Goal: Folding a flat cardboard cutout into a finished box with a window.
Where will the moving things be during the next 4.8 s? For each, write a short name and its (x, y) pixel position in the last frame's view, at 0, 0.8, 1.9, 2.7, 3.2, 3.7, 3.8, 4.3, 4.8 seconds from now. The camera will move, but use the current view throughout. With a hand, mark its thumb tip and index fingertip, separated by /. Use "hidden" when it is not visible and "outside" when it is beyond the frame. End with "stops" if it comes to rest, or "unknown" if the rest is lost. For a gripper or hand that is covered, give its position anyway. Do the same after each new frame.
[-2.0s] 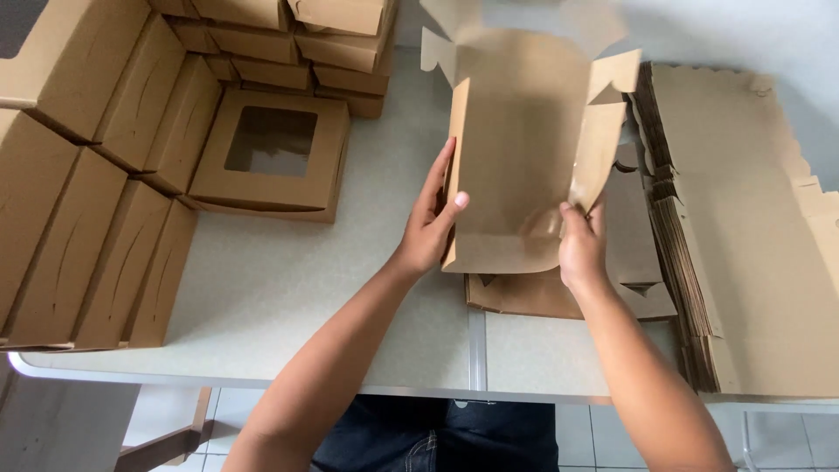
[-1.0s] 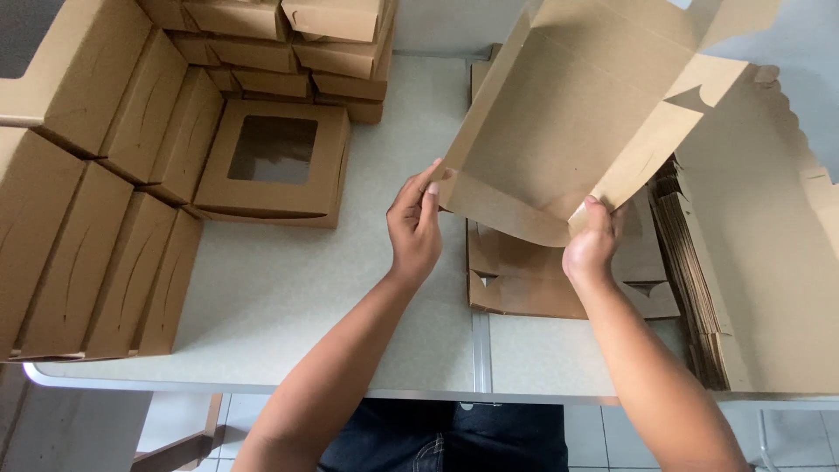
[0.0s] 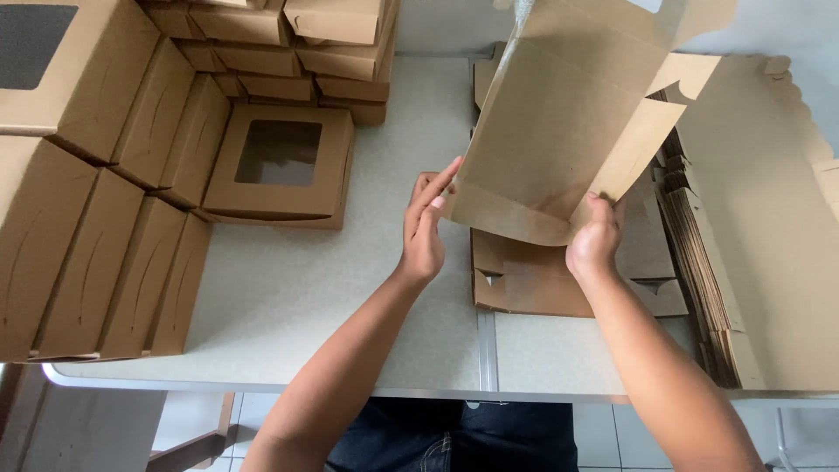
brown cardboard window box: (566, 118) (574, 121) (551, 120) (535, 118) (517, 129) (552, 151) (575, 165) (580, 173) (573, 188)
left hand: (438, 198)/(456, 159) (483, 220)/(471, 172) (468, 192)/(449, 164) (445, 177)/(442, 153) (416, 174)/(429, 174) (442, 169)/(446, 183) (445, 181)/(450, 198) (458, 187)/(428, 214) (449, 191)/(449, 208)
right hand: (600, 198)/(611, 184) (597, 198)/(607, 192) (594, 204)/(598, 200) (568, 198)/(588, 170) (550, 250)/(583, 164) (585, 254)/(681, 158) (594, 241)/(694, 153) (672, 219)/(705, 163) (650, 223)/(639, 198)

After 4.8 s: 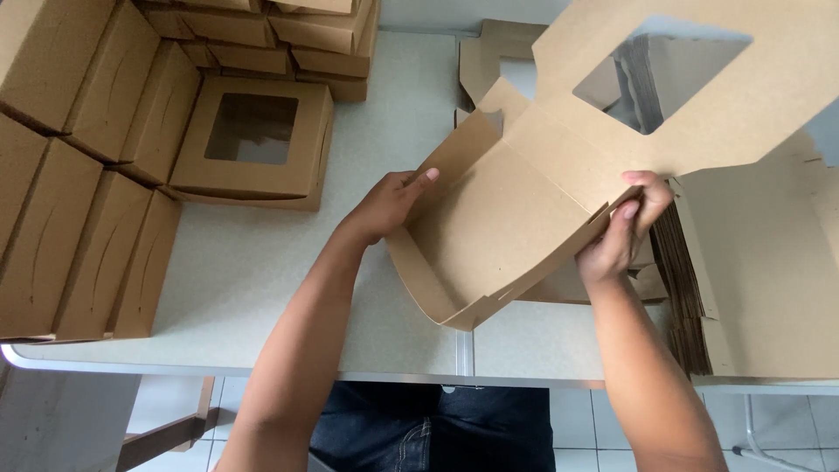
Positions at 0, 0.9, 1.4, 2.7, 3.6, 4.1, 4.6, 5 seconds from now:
brown cardboard window box: (557, 170) (544, 164) (533, 171) (500, 157) (512, 178) (532, 158) (543, 190) (537, 201)
left hand: (431, 172)/(432, 190) (430, 159)/(425, 169) (430, 158)/(423, 168) (399, 149)/(414, 132) (394, 150)/(388, 98) (399, 150)/(409, 109) (443, 204)/(463, 149) (456, 201)/(458, 174)
right hand: (632, 207)/(622, 181) (621, 176)/(616, 149) (589, 209)/(577, 186) (532, 233)/(572, 146) (568, 184)/(557, 182) (603, 166)/(544, 147) (608, 160)/(541, 157) (601, 180)/(531, 172)

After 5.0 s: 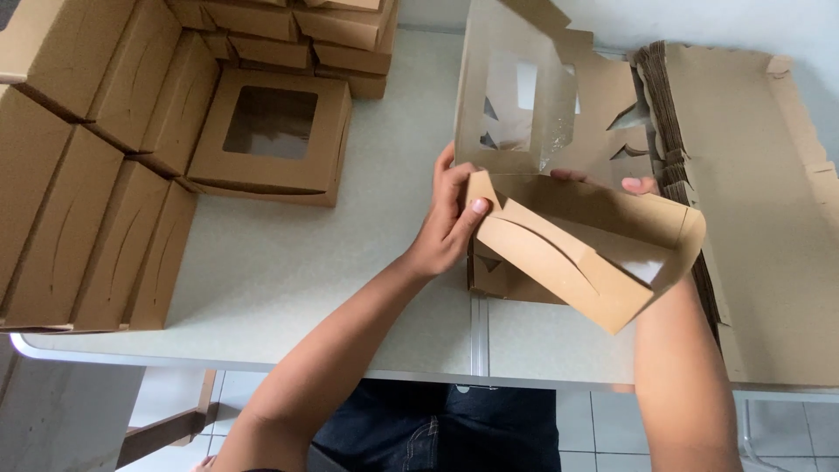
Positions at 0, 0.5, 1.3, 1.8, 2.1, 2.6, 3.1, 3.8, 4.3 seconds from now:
brown cardboard window box: (561, 203) (566, 201) (524, 160) (504, 157) (498, 153) (511, 170) (516, 187) (508, 174) (495, 159)
left hand: (479, 201)/(481, 175) (497, 272)/(498, 191) (454, 182)/(447, 131) (432, 132)/(441, 122) (422, 143)/(427, 125) (422, 148)/(429, 133) (425, 117)/(436, 109) (424, 107)/(441, 103) (399, 129)/(422, 124)
right hand: (628, 184)/(556, 175) (627, 171)/(554, 164) (629, 192)/(576, 144) (612, 183)/(558, 151) (625, 236)/(564, 159) (525, 280)/(576, 202) (563, 275)/(552, 250) (554, 265)/(543, 225) (550, 274)/(599, 213)

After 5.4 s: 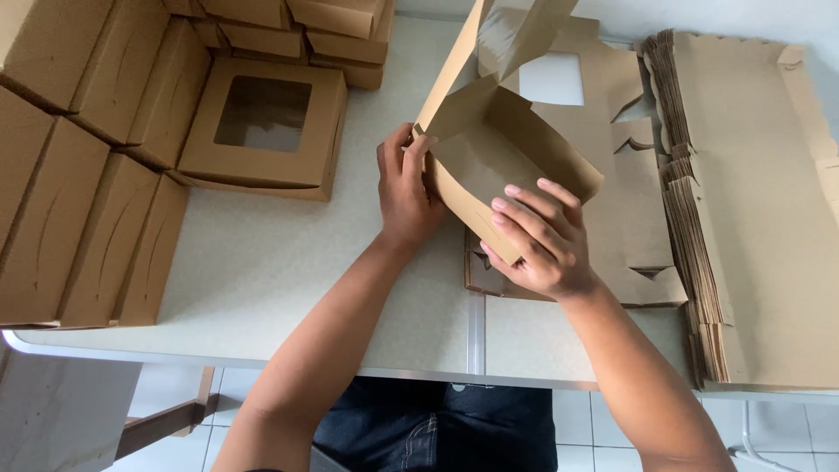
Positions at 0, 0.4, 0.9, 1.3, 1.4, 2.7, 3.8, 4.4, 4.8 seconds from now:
brown cardboard window box: (498, 144) (503, 143) (515, 164) (516, 173) (519, 173) (503, 167) (553, 166) (547, 183) (544, 185)
left hand: (433, 159)/(434, 142) (443, 162)/(422, 134) (447, 177)/(421, 129) (439, 184)/(418, 134) (439, 184)/(420, 132) (432, 183)/(433, 127) (433, 181)/(441, 109) (446, 171)/(438, 133) (439, 173)/(430, 144)
right hand: (484, 236)/(489, 218) (534, 278)/(605, 276) (704, 172)/(713, 136) (702, 185)/(721, 128) (687, 194)/(708, 135) (527, 298)/(586, 237) (653, 187)/(647, 135) (648, 184)/(639, 138) (642, 183)/(627, 149)

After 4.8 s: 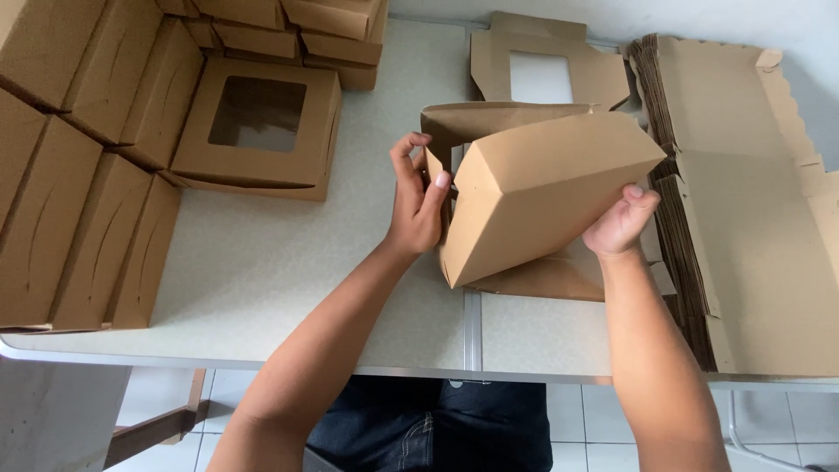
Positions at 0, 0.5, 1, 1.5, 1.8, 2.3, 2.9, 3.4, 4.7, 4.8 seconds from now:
brown cardboard window box: (537, 184) (544, 183) (551, 179) (544, 187) (535, 180) (511, 174) (505, 178) (499, 186) (499, 149) (499, 145)
left hand: (435, 172)/(426, 144) (486, 248)/(453, 151) (472, 208)/(455, 127) (484, 230)/(442, 132) (478, 227)/(433, 110) (439, 217)/(414, 103) (429, 205)/(411, 115) (416, 193)/(403, 127) (412, 150)/(429, 151) (414, 151)/(433, 154)
right hand: (631, 181)/(616, 148) (622, 194)/(620, 155) (587, 227)/(684, 170) (582, 239)/(671, 161) (573, 237)/(641, 164) (554, 248)/(603, 185) (563, 238)/(608, 172) (558, 244)/(597, 178) (550, 206)/(553, 194) (544, 208)/(548, 196)

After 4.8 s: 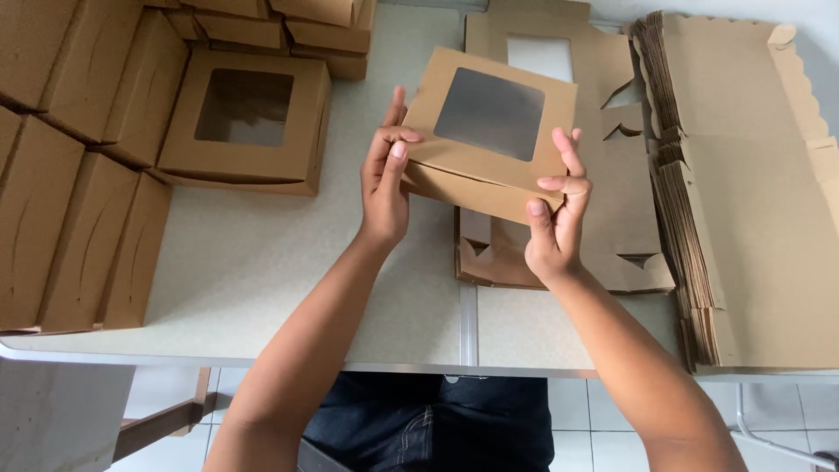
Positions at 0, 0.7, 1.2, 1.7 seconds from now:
brown cardboard window box: (488, 134) (475, 138) (501, 207) (493, 189)
left hand: (398, 142)/(419, 145) (334, 122)/(377, 140) (396, 129)/(426, 161) (370, 123)/(402, 150)
right hand: (536, 200)/(540, 187) (535, 233)/(599, 155) (550, 273)/(592, 191) (567, 224)/(577, 159)

